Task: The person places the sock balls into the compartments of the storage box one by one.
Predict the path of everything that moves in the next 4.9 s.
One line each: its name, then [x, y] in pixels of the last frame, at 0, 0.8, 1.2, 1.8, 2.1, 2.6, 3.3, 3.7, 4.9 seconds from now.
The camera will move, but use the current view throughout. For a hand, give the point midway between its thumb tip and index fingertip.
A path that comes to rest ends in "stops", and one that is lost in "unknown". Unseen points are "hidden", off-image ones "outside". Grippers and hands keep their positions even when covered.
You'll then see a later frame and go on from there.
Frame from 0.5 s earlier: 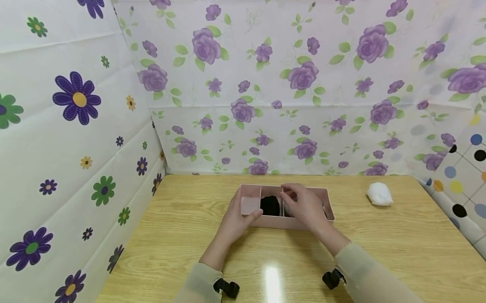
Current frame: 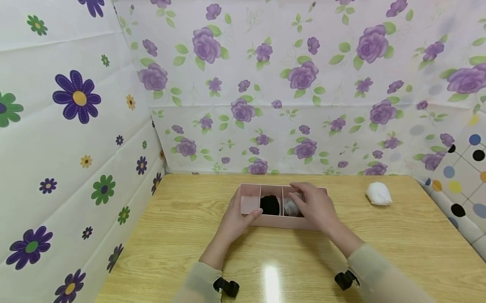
right hand: [286, 188] [302, 185] [314, 184] [338, 182] [347, 181] [355, 180] [362, 183] [364, 186] [367, 190]

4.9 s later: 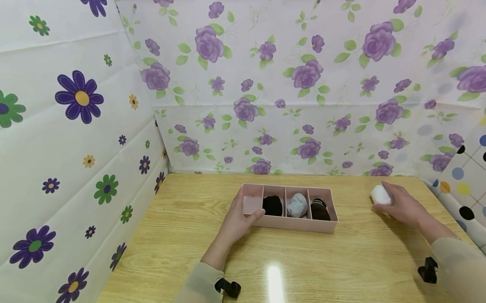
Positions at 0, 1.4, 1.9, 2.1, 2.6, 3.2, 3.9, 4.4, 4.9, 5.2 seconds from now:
white sock ball: [381, 195] [375, 190] [363, 184] [356, 183] [342, 182] [322, 183] [297, 188] [277, 191] [267, 191] [263, 192]
right hand: [372, 191] [363, 187] [351, 183] [346, 183] [334, 181] [314, 181] [289, 186] [272, 189] [261, 190] [257, 190]

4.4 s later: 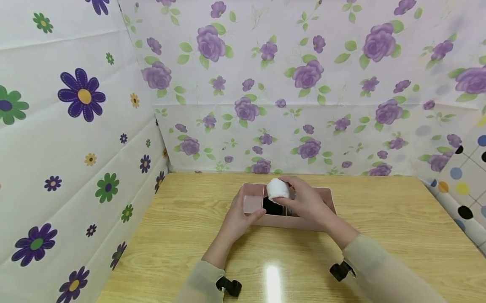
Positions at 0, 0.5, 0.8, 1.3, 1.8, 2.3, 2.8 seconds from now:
white sock ball: [278, 190] [267, 190] [264, 191] [261, 190] [251, 203] stops
right hand: [272, 189] [262, 189] [258, 190] [254, 189] [255, 188] [269, 186] unknown

